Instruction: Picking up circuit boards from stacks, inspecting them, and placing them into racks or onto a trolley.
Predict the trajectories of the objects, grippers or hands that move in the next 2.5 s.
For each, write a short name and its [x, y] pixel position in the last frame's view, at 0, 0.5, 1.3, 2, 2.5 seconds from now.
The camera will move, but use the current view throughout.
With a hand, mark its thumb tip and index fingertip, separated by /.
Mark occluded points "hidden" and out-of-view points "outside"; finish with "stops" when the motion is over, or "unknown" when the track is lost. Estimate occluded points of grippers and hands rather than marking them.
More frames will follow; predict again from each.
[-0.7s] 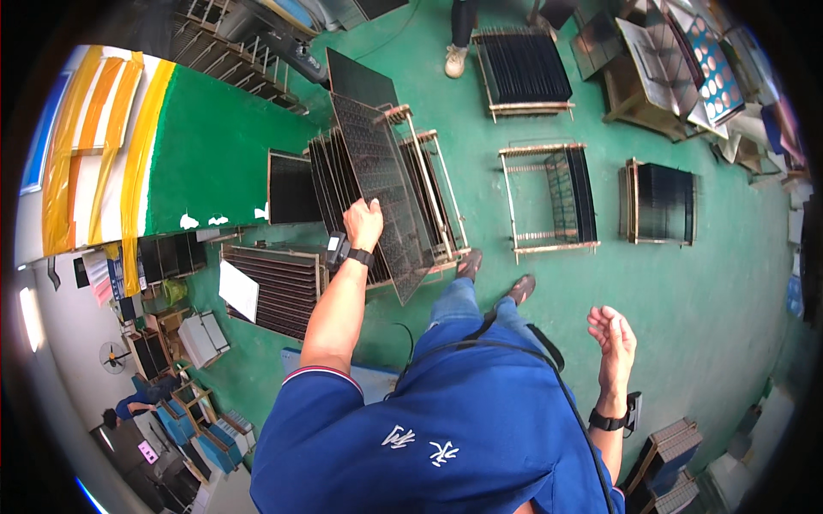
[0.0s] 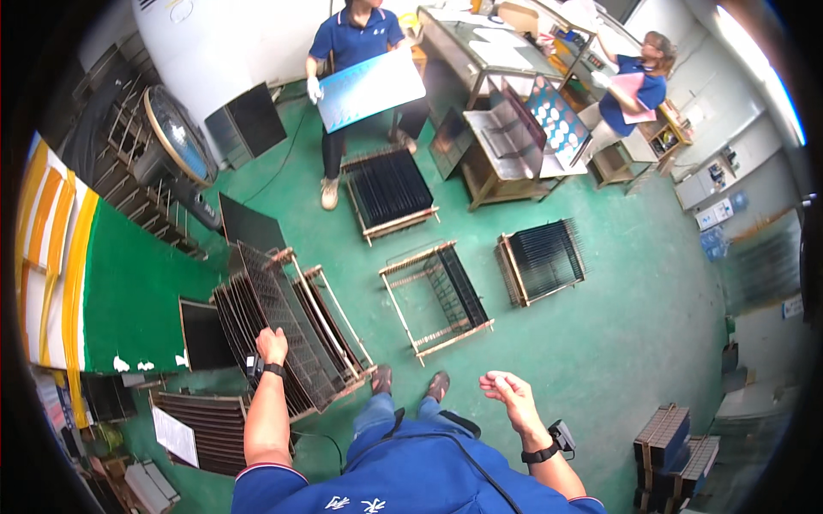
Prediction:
left hand: [280, 330]/[272, 333] [299, 329]/[294, 336] [361, 363]/[362, 371] [490, 381]/[486, 380] [573, 395]/[569, 394]
right hand: [498, 379]/[488, 374] [503, 378]/[494, 373] [509, 441]/[505, 449] [527, 499]/[522, 499] [479, 505]/[477, 501]

